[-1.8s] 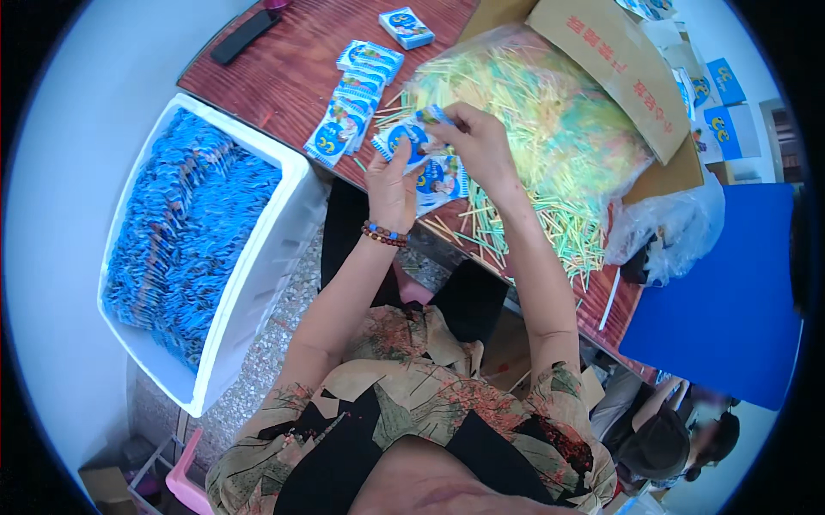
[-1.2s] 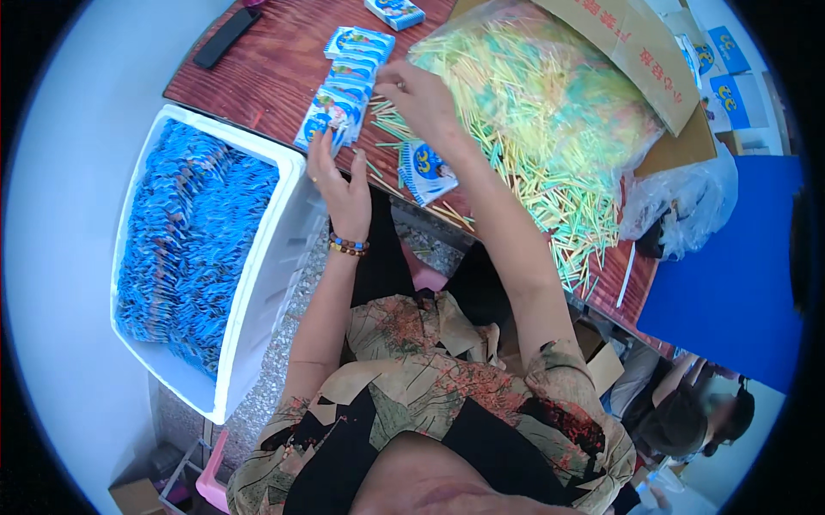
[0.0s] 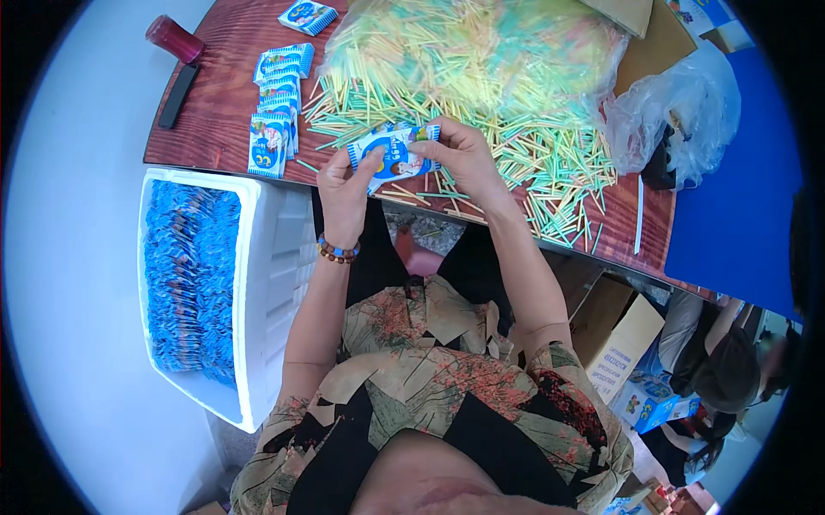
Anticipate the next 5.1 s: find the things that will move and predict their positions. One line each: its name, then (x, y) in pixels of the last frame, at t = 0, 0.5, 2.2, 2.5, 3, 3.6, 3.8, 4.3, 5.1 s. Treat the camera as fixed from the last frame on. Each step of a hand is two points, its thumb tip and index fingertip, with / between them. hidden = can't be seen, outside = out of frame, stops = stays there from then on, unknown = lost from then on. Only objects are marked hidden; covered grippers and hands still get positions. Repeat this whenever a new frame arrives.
blue and white candy packet: (394, 152) (408, 168) (410, 168) (408, 167) (443, 155) (440, 149) (442, 149) (435, 140) (441, 126)
bunch of green and yellow candy straws: hidden hidden (489, 147) (503, 128) (522, 114) (508, 134) (498, 137) (474, 122) hidden
left hand: (379, 152)/(379, 140) (374, 159)/(380, 154) (364, 166)/(375, 159) (362, 165)/(374, 160) (399, 149)/(414, 160) (403, 147)/(415, 150) (402, 146)/(412, 146) (404, 135)/(416, 133) (405, 126)/(416, 125)
right hand: (414, 148)/(413, 143) (431, 157)/(433, 158) (500, 155)/(494, 143) (501, 142)/(504, 132) (528, 101)/(512, 104) (510, 125)/(492, 114) (494, 132)/(480, 113) (480, 116)/(463, 98) (506, 149)/(511, 151)

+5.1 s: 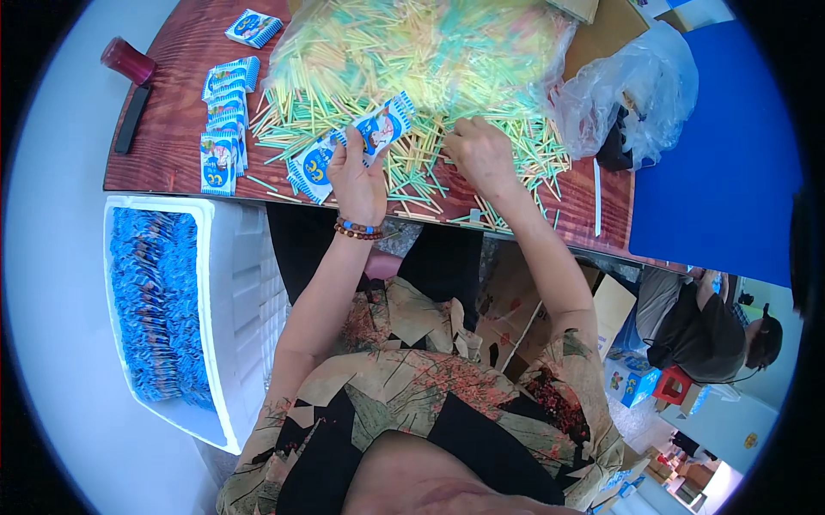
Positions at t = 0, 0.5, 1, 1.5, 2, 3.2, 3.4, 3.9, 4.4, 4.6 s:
blue and white candy packet: (379, 130) (368, 146) (362, 143) (344, 145) (319, 134) (233, 129) (235, 130) hidden hidden hidden
stack of blue and white candy packets: (226, 126) (226, 126) (226, 126) (226, 126) (226, 126) (230, 115) (237, 110) (207, 142) stops
few yellow candy straws: hidden (465, 117) (415, 110) (382, 109) hidden hidden hidden hidden hidden hidden
left hand: (349, 132)/(359, 130) (344, 147)/(355, 138) (336, 146)/(344, 137) (315, 148)/(325, 138) (297, 142)/(313, 122) (254, 142)/(200, 136) (258, 140)/(198, 135) (240, 141)/(178, 156) (244, 134)/(181, 154) (242, 134)/(179, 156)
right hand: (454, 145)/(459, 146) (467, 113)/(458, 111) (423, 102)/(414, 93) (381, 104)/(374, 99) (324, 127)/(331, 78) (225, 91)/(237, 83) (234, 74)/(251, 63) (208, 113)/(216, 107) (206, 159)/(206, 131) (212, 167)/(212, 127)

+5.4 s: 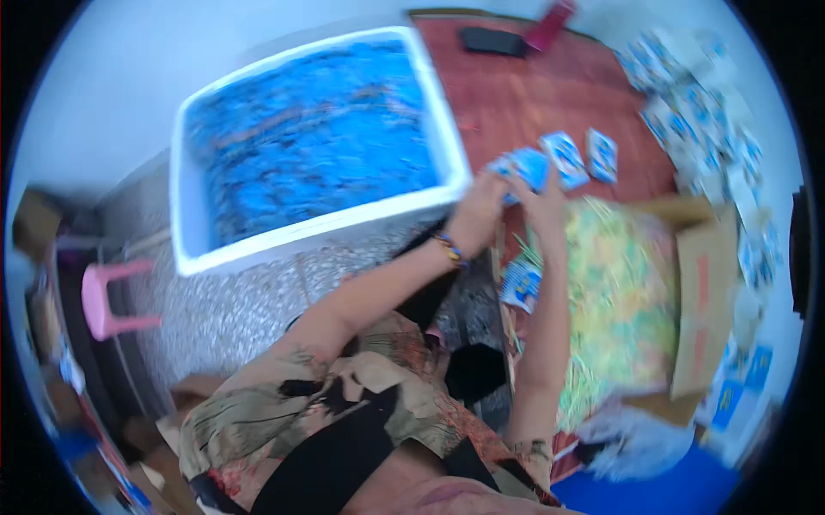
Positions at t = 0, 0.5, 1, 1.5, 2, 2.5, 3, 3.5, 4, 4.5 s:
stack of blue and white candy packets: (521, 171) (529, 175) (442, 109) (386, 93) (389, 95) (386, 100) (379, 98) (399, 105) stops
left hand: (498, 201)/(505, 184) (512, 207)/(516, 195) (444, 161)/(430, 124) (369, 132)/(362, 118) (370, 129)/(367, 113) (372, 131)/(363, 111) (367, 132)/(357, 109) (425, 162)/(416, 156) (371, 136)/(348, 116) (354, 116)/(342, 115)
right hand: (513, 176)/(539, 162) (525, 183)/(556, 165) (438, 119)/(473, 100) (373, 116)/(397, 95) (386, 128)/(389, 121) (441, 200)/(440, 190) (502, 278)/(508, 271) (537, 296)/(556, 286) stops

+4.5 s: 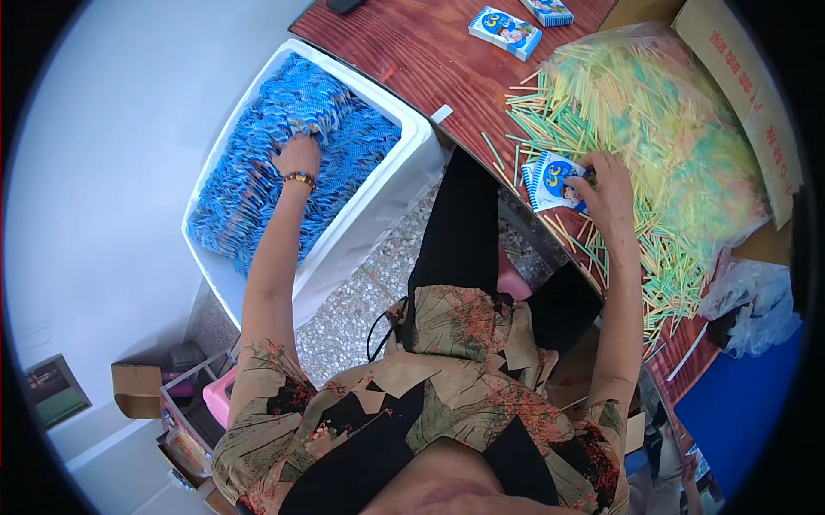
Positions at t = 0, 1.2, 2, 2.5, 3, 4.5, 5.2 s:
blue and white candy packet: (563, 182) (579, 184) (563, 232) (567, 236) (574, 240) (584, 238) (600, 234)
left hand: (312, 140)/(304, 146) (316, 136)/(307, 133) (561, 217)/(564, 206) (550, 203)/(559, 201) (563, 206)/(572, 217) (574, 209)/(584, 214) (585, 206)/(594, 214)
right hand: (577, 179)/(588, 168) (600, 177)/(594, 177) (578, 241)/(577, 235) (593, 251)/(591, 247) (594, 287)/(600, 273) (665, 238)/(659, 233) (678, 248)/(665, 239)

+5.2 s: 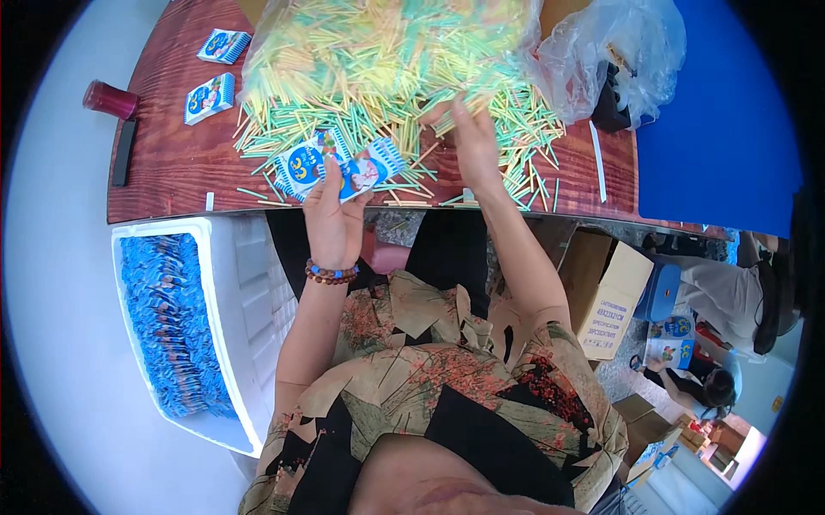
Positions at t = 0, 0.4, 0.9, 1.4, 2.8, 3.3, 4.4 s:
blue and white candy packet: (365, 170) (388, 156) (382, 156) (385, 152) (401, 118) (371, 130) (361, 147)
left hand: (329, 165)/(343, 162) (347, 147)/(367, 151) (346, 146)/(363, 143) (348, 144)/(368, 143) (371, 128)/(382, 115) (366, 136)/(360, 125) (328, 140)/(344, 132)
right hand: (456, 101)/(439, 108) (471, 112)/(448, 109) (446, 119)/(429, 117) (435, 124)/(420, 110) (472, 102)/(446, 101) (408, 113)/(403, 116) (378, 114)/(377, 106)

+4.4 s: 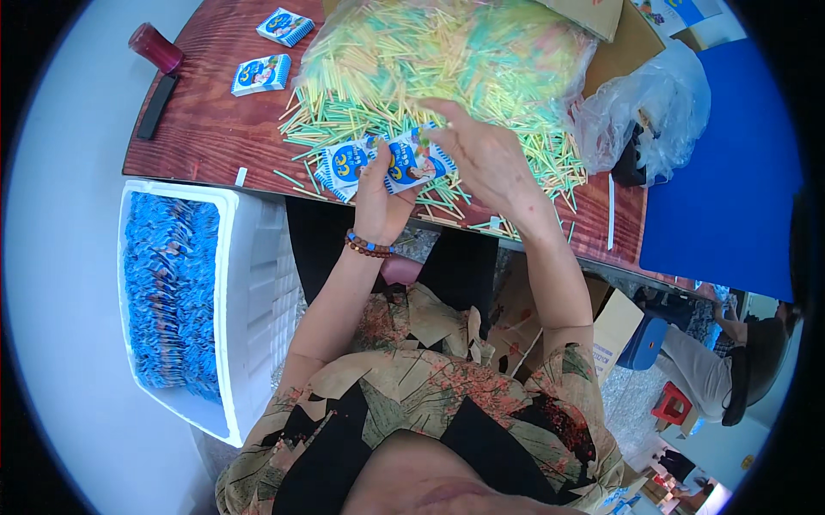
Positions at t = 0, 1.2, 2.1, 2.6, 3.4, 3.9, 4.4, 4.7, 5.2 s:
blue and white candy packet: (415, 158) (382, 136) (257, 99) stops
blue and white candy packet: (351, 161) (351, 161) (351, 161) (358, 168) (368, 149) (372, 162) (383, 179) (394, 181) (400, 188)
left hand: (382, 144)/(399, 140) (374, 144)/(372, 131) (329, 164)/(311, 153) (345, 162)/(325, 154) (341, 147)/(333, 142) (353, 155)/(355, 147) (354, 166)/(361, 158) (360, 167)/(371, 161) (370, 172)/(382, 163)
right hand: (443, 132)/(441, 124) (398, 136)/(398, 127) (294, 71)/(296, 60) (382, 157)/(386, 134) (393, 130)/(388, 120) (394, 157)/(389, 151) (412, 172)/(409, 176) (411, 203)/(417, 177) (519, 198)/(523, 172)

